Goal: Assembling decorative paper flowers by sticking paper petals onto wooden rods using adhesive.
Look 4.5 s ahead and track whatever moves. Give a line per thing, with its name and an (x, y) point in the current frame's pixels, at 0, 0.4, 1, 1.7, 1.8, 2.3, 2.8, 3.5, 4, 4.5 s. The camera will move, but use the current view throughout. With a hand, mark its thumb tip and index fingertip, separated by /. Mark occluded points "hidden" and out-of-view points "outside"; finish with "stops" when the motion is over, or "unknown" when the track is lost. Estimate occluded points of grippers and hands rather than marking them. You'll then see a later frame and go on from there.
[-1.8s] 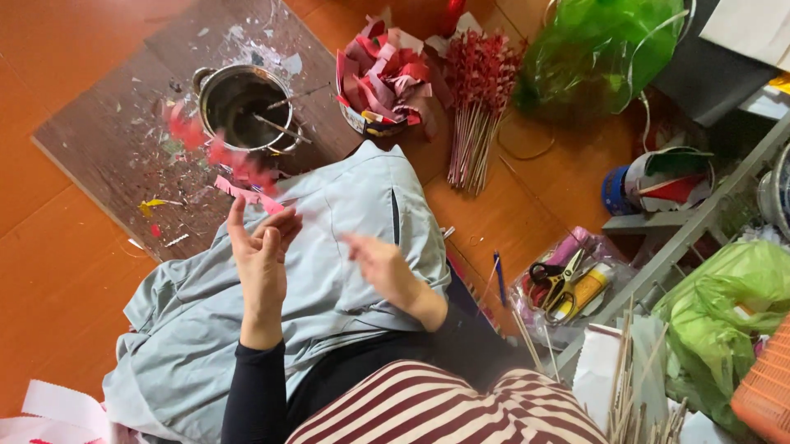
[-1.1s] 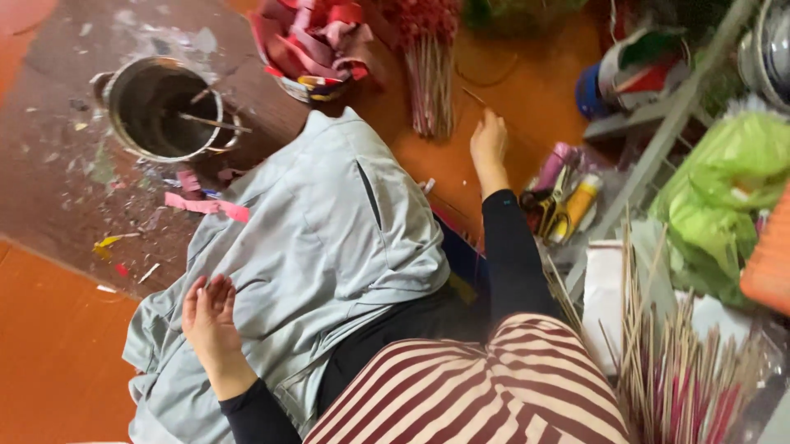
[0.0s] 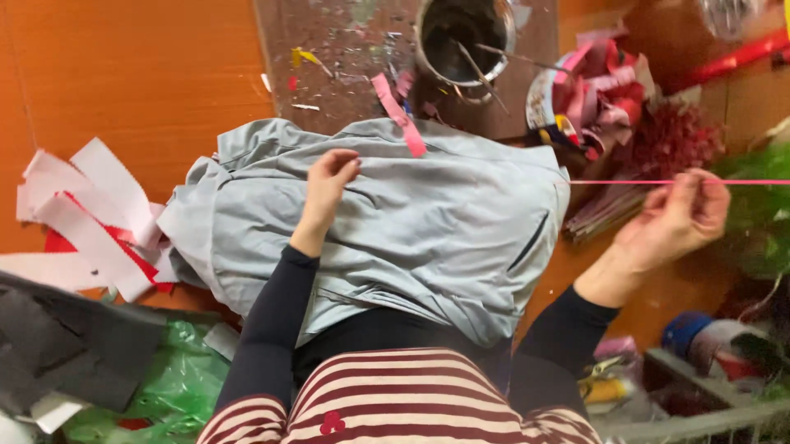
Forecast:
thin pink wooden rod: (681, 183) (466, 90) (464, 120) (414, 117) (405, 190) (351, 178) (345, 206) (419, 122) (357, 174) (352, 182)
pink-red fringed paper strip: (399, 115) (375, 114) (378, 122) (340, 145) (341, 154) (341, 190) (327, 195) (223, 170) (331, 189) (325, 167)
pink-red fringed paper strip: hidden hidden hidden hidden hidden hidden hidden (358, 186) (328, 171) (328, 171)
left hand: (354, 162)/(356, 156) (402, 167)/(403, 152) (400, 162)/(406, 153) (327, 156)/(329, 146) (325, 169)/(329, 160) (330, 199)/(327, 199) (314, 187)/(319, 188) (199, 178)/(195, 169) (310, 185)/(311, 188) (316, 188)/(316, 185)
right hand: (694, 174)/(706, 179) (474, 92)/(469, 85) (453, 105)/(449, 96) (418, 154)/(421, 135) (390, 163)/(389, 151) (336, 202)/(334, 191) (328, 209)/(328, 206) (383, 160)/(386, 152) (336, 196)/(332, 186) (329, 202)/(330, 199)

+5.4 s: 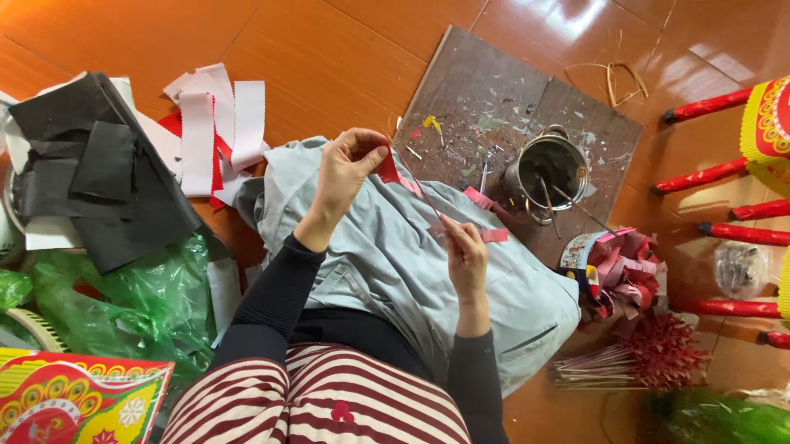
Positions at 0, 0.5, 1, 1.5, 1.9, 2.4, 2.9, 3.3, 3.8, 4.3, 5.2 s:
thin pink wooden rod: (431, 210) (431, 211) (461, 243) (454, 238) (449, 241) (447, 234) (446, 232) (459, 238) (436, 229) (435, 222) (432, 213)
pink-red fringed paper strip: (393, 171) (398, 167) (454, 190) (430, 198) (445, 206) (423, 202) (444, 207) (434, 191) (421, 191) (420, 193) (420, 180)
pink-red fringed paper strip: (489, 234) (494, 185) stops
left hand: (383, 148)/(383, 142) (383, 150)/(383, 149) (414, 180)/(416, 179) (418, 199)/(421, 191) (417, 201)/(420, 196) (418, 192)/(423, 189) (423, 182)/(428, 178) (418, 171)/(415, 161) (423, 191)/(425, 187) (422, 204)/(430, 191) (428, 206)/(429, 202)
right hand: (446, 232)/(443, 214) (449, 235)/(444, 221) (436, 216)/(424, 190) (432, 220)/(424, 198) (431, 225)/(424, 205) (438, 223)/(433, 197) (438, 216)/(430, 196) (445, 221)/(451, 222) (439, 223)/(443, 220) (441, 221)/(442, 220) (435, 225)/(439, 224)

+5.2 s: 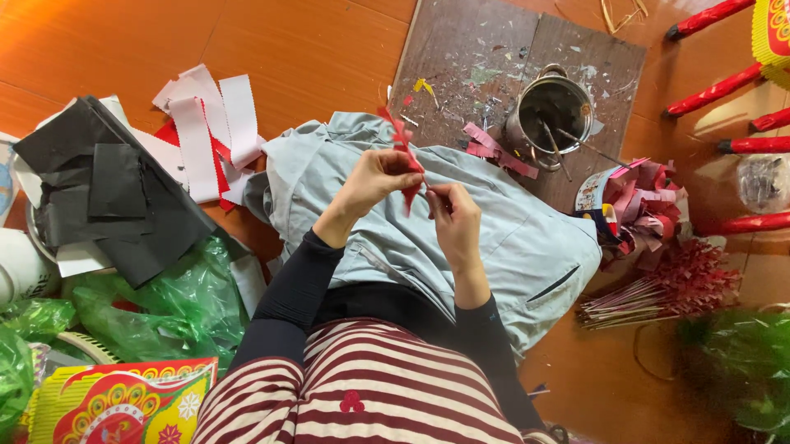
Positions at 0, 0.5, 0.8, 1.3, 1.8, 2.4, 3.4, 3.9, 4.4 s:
thin pink wooden rod: (423, 181) (422, 178) (435, 179) (433, 153) (424, 165) (418, 155) (431, 162) (439, 171) (447, 192)
pink-red fringed paper strip: (405, 150) (405, 140) (410, 135) (422, 121) (411, 122) (400, 120) (410, 119) (425, 119) (441, 136)
glue applicator stick: (557, 152) (557, 152) (557, 152) (557, 152) (543, 141) (515, 142) (546, 144) stops
left hand: (418, 175)/(418, 171) (419, 171)/(419, 168) (425, 162)/(424, 157) (426, 143)/(430, 147) (416, 149)/(416, 148) (413, 147)/(410, 144) (421, 148)/(418, 146) (438, 166)/(432, 158) (445, 189)/(441, 171)
right hand: (429, 193)/(432, 192) (430, 194)/(432, 193) (444, 192)/(451, 194) (441, 177)/(442, 180) (540, 170)/(543, 153) (510, 180)/(501, 177) (523, 177)/(535, 156) (454, 218)/(457, 209) (452, 245)/(461, 234)

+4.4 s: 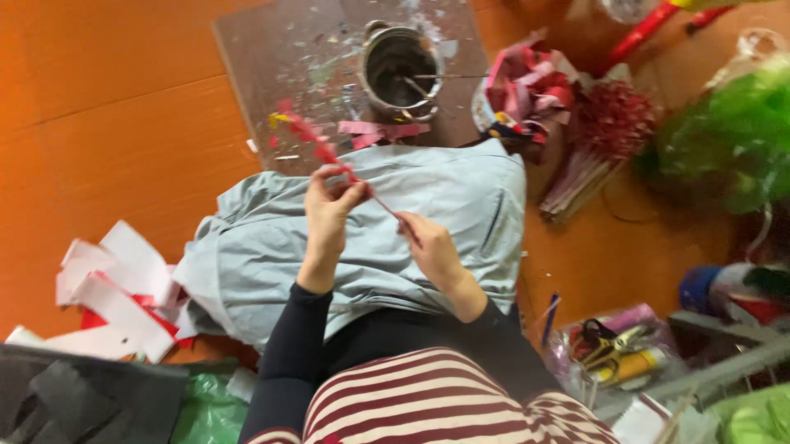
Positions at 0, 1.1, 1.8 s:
thin pink wooden rod: (362, 187) (624, 131) hidden
pink-red fringed paper strip: (320, 146) (650, 88) hidden
left hand: (359, 185)/(345, 171) (310, 180)/(292, 165) (355, 143)/(352, 142)
right hand: (398, 228)/(398, 214) (579, 183)/(604, 176) (458, 172)/(467, 153)

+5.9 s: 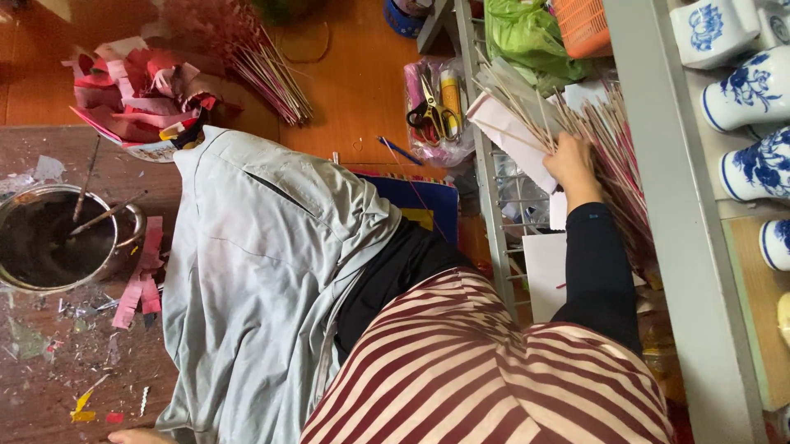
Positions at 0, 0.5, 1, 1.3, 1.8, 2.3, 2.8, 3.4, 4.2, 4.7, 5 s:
bundle of pink and plain rods: (555, 130) (555, 120) (550, 119) (552, 90) outside outside (449, 8) outside (321, 195) (267, 239) (230, 284)
right hand: (546, 155)/(558, 141) (559, 142)/(572, 128) (548, 136)/(554, 128) (548, 116)/(563, 105) outside outside outside outside (273, 150)/(267, 173) (230, 235)/(222, 248) (268, 276)/(252, 277)

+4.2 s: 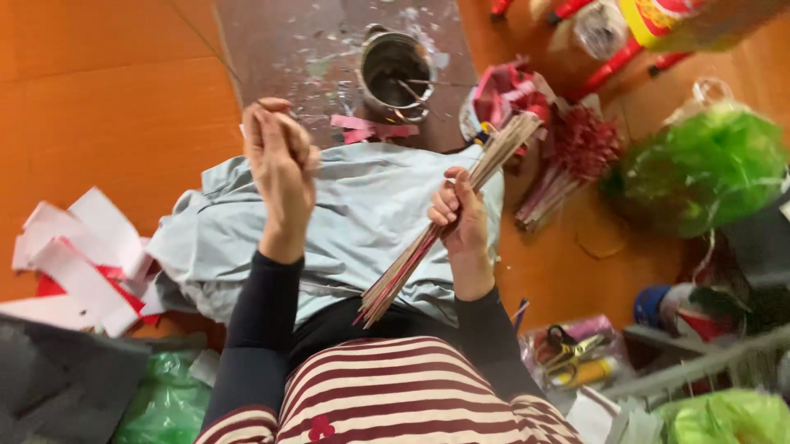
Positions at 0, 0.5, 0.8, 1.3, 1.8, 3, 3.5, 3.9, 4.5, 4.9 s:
pink-red fringed paper strip: (368, 126) (368, 126) (368, 126) (368, 126) (368, 126) (368, 126) (368, 126) (381, 118) (364, 121) (361, 166)
bundle of pink and plain rods: (447, 220) (396, 191) (353, 175) (334, 193) (334, 222) (327, 209) stops
small bunch of plain wooden rods: hidden hidden hidden (380, 169) (389, 173) (488, 116) (474, 95) (463, 94) (452, 99) (452, 99)
single plain wooden rod: hidden hidden hidden hidden hidden hidden hidden hidden (467, 170) (388, 199)
left hand: (276, 115)/(300, 115) (381, 222)/(382, 212) (364, 215)/(361, 197) (347, 214)/(349, 208) (347, 233)/(341, 233) (323, 153)/(327, 148) (327, 146)/(328, 141) (358, 115)/(357, 106) (330, 139)/(330, 134) (356, 210)/(362, 197)
right hand: (469, 177)/(451, 177) (393, 165)/(381, 162) (362, 201)/(358, 190) (363, 202)/(361, 200) (383, 189)/(382, 183) (447, 102)/(441, 91) (436, 81)/(438, 76) (423, 88)/(425, 89) (437, 145)/(437, 141) (370, 188)/(365, 192)

